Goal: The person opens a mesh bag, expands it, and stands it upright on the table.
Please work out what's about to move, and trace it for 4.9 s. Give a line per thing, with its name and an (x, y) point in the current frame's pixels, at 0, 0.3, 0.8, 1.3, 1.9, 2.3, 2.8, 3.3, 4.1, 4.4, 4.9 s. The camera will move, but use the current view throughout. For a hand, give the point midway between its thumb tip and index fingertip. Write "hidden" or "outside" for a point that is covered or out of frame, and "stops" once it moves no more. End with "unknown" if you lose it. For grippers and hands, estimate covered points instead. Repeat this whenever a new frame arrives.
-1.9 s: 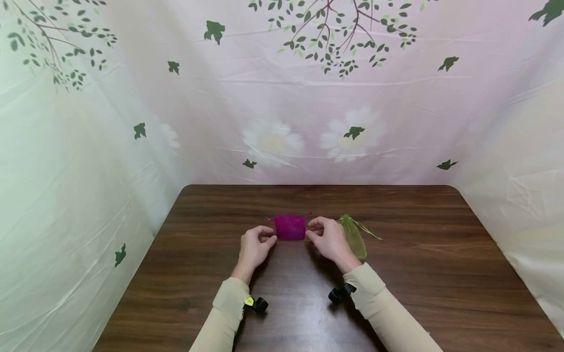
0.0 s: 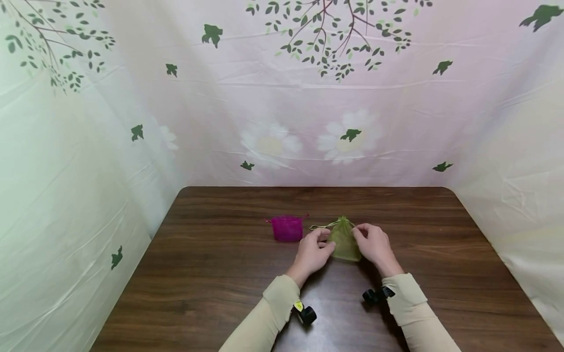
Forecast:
green mesh drawstring bag: (345, 242) (344, 243) (343, 248) (339, 246) (328, 248) (322, 247) (316, 249) (313, 248) (315, 240) (314, 243) (311, 245)
left hand: (339, 240) (339, 239) (339, 239) (338, 233) (327, 228) (323, 227) (316, 226) (309, 224) stops
right hand: (361, 231) (358, 232) (356, 232) (351, 229) (341, 229) (335, 226) (328, 228) (327, 224) (335, 221) (330, 220) (327, 224)

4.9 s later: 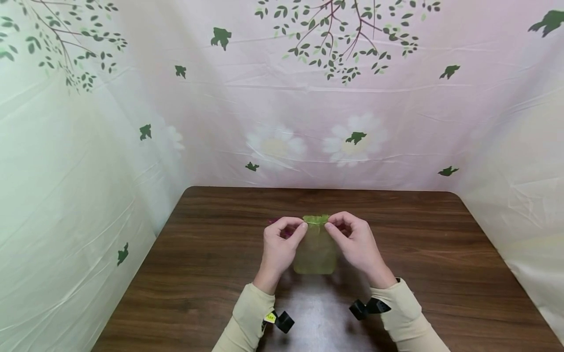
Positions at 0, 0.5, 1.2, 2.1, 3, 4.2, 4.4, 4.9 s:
green mesh drawstring bag: (316, 246) (313, 246) (313, 240) (312, 238) (314, 237) (313, 207) (315, 203) (320, 218)
left hand: (311, 225) (308, 224) (304, 223) (303, 221) (301, 218) (302, 213) (306, 217) (317, 232)
right hand: (331, 226) (331, 225) (336, 221) (335, 220) (335, 221) (340, 225) (346, 221) (344, 220)

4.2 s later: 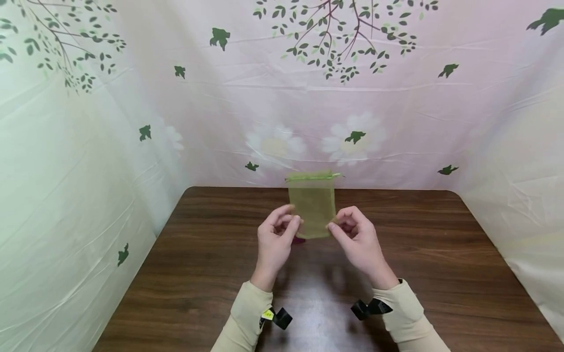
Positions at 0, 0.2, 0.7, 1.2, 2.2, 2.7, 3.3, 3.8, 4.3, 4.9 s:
green mesh drawstring bag: (312, 206) (314, 203) (319, 218) (320, 219) (320, 217) (320, 208) (319, 212) (317, 203) (317, 210) (316, 201)
left hand: (301, 213) (305, 217) (317, 231) (313, 225) (310, 217) (310, 213) (307, 215) stops

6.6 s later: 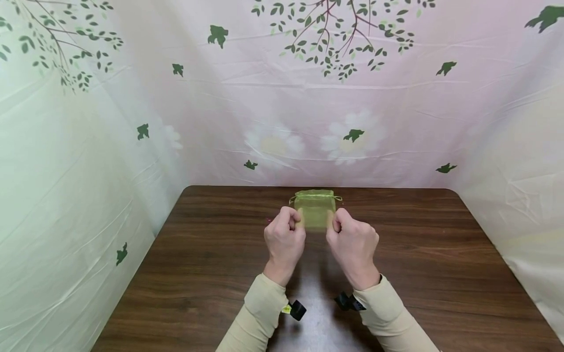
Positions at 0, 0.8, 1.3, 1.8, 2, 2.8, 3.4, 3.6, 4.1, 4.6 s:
left hand: (302, 217) (302, 216) (301, 211) (303, 209) (301, 207) (305, 209) (313, 211) (316, 213) (315, 212) (311, 212)
right hand: (343, 223) (341, 222) (342, 215) (343, 215) (343, 211) (342, 211) (338, 214) (336, 217) (346, 214) (351, 213)

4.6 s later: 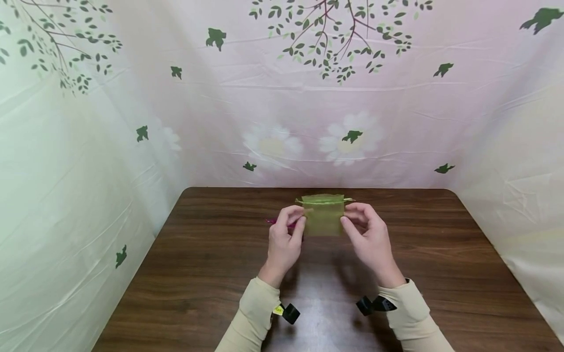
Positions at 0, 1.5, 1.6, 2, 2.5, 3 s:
green mesh drawstring bag: (323, 215) (330, 227) (329, 228) stops
left hand: (309, 214) (318, 232) (317, 233) (316, 238) stops
right hand: (349, 215) (354, 229) (352, 230) (348, 234) stops

